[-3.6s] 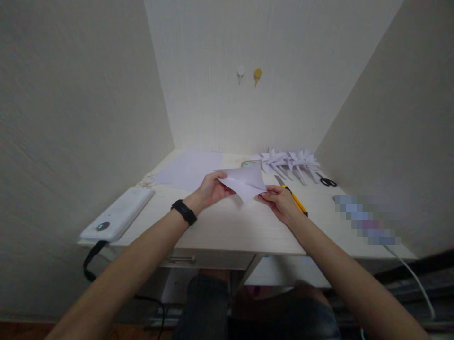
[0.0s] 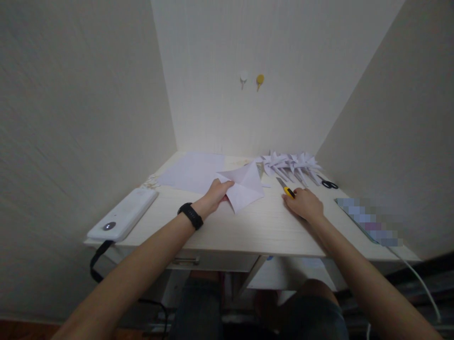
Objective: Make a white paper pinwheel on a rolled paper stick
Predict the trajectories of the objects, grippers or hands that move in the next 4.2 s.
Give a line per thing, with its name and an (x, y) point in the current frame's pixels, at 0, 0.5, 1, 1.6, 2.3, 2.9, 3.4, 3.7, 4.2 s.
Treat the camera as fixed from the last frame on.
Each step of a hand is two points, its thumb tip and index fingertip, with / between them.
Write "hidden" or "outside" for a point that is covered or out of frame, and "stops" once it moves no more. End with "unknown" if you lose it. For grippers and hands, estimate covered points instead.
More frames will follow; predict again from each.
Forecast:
yellow utility knife: (293, 195) (290, 188) (274, 190) (267, 193) (266, 194) (266, 194) (265, 195) (264, 194) (263, 192)
right hand: (284, 195)/(293, 195) (288, 192)/(291, 185) (282, 197)/(281, 185) (278, 200)/(269, 192) (278, 201)/(269, 192) (278, 201)/(269, 192) (277, 202)/(268, 193) (278, 201)/(266, 192) (272, 200)/(265, 190)

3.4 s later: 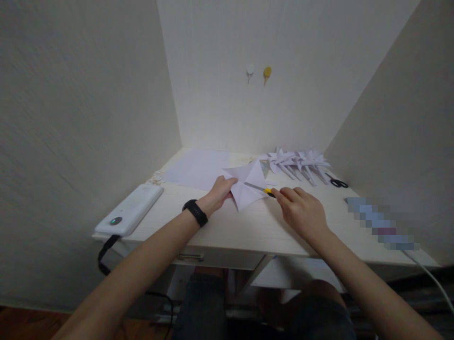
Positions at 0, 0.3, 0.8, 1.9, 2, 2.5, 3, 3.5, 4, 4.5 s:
creased white paper square: (247, 183) (247, 183) (246, 180) (244, 177) (244, 177) (248, 179) (253, 174) (250, 178) (244, 173) (243, 172)
yellow utility knife: (272, 193) (271, 192) (269, 190) (275, 187) (282, 184) (278, 191) (281, 193) (274, 199) (288, 196) (280, 203)
right hand: (284, 200)/(274, 191) (285, 199)/(272, 190) (279, 199)/(272, 188) (286, 196)/(279, 183) (286, 194)/(286, 181) (270, 197)/(273, 196) (273, 196)/(276, 201) (265, 205)/(269, 209) (279, 202)/(281, 196) (276, 208)/(274, 199)

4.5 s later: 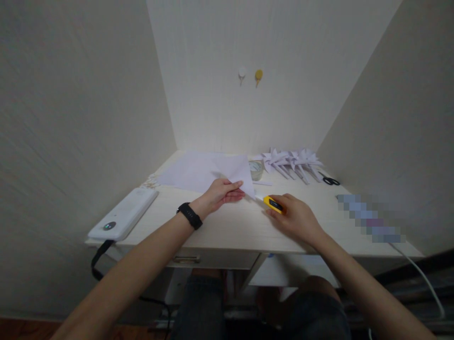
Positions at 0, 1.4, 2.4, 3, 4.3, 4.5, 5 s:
creased white paper square: (238, 174) (253, 181) (245, 199) (247, 201) (250, 205) stops
yellow utility knife: (273, 203) (287, 211) (291, 209) (287, 208) (286, 213) stops
left hand: (243, 184)/(241, 188) (271, 203)/(262, 204) (265, 217)/(275, 206) (260, 208)/(265, 199) (261, 210)/(255, 191) (259, 208)/(252, 191) unknown
right hand: (270, 208)/(268, 199) (280, 215)/(276, 205) (273, 209)/(279, 209) (272, 209)/(276, 208) (283, 215)/(277, 210) stops

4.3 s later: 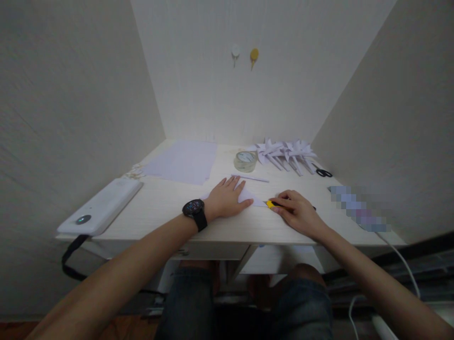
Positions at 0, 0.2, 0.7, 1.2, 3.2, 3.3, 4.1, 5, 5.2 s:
creased white paper square: (241, 197) (241, 197) (241, 198) (241, 198) (239, 198) (239, 197) (228, 187) (239, 201) (239, 204)
yellow utility knife: (277, 205) (276, 205) (276, 204) (274, 202) (282, 205) (283, 206) (286, 197) (270, 200) (269, 200)
right hand: (274, 207)/(268, 202) (275, 207)/(268, 203) (274, 208)/(268, 203) (273, 206)/(266, 201) (279, 208)/(272, 203) (280, 209)/(273, 204) (283, 201)/(281, 196) (265, 202)/(263, 200) (265, 202)/(263, 200)

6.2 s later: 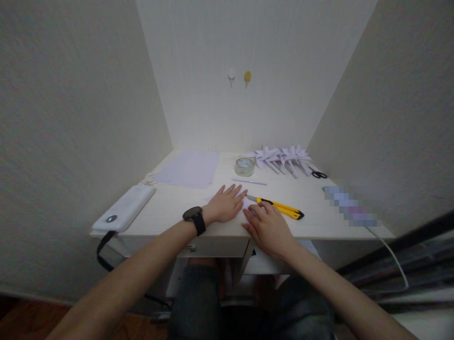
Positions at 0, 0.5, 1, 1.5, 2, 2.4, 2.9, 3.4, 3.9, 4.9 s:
yellow utility knife: (276, 207) (276, 207) (276, 207) (268, 202) (268, 204) (272, 209) (271, 210) (272, 209) (271, 210) (268, 205)
left hand: (243, 203)/(246, 191) (247, 207)/(246, 191) (227, 201)/(229, 189) (245, 204)/(247, 191) (244, 203)/(243, 190) (245, 203)/(241, 188) (248, 206)/(241, 188) (248, 206)/(241, 188) unknown
right hand: (244, 225)/(242, 213) (262, 226)/(257, 216) (265, 226)/(259, 217) (269, 203)/(264, 195) (269, 207)/(265, 203) (275, 212)/(270, 206) (273, 212)/(267, 206) (269, 212)/(264, 206) (269, 211)/(262, 207) (267, 206)/(259, 203)

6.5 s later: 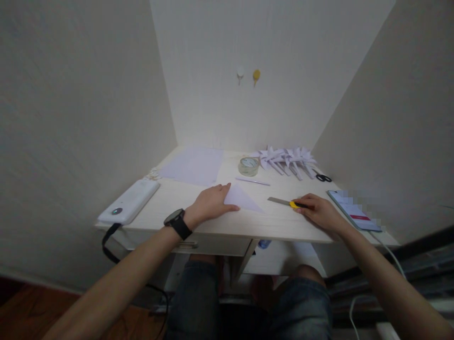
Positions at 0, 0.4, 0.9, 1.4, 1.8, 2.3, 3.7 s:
creased white paper square: (238, 198) (240, 199) (249, 202) (247, 198) (252, 195) (250, 198) (249, 191)
yellow utility knife: (299, 205) (297, 203) (315, 212) stops
left hand: (238, 208)/(230, 183) (237, 209)/(238, 183) (244, 200)/(245, 179) (242, 181)/(236, 170) (234, 190)/(232, 188) (235, 188)/(231, 188) (231, 197)/(224, 195)
right hand: (297, 207)/(291, 203) (287, 201)/(283, 194) (249, 194)/(253, 194) (264, 197)/(257, 198) (274, 201)/(269, 198) (269, 208)/(263, 199) (271, 201)/(275, 195)

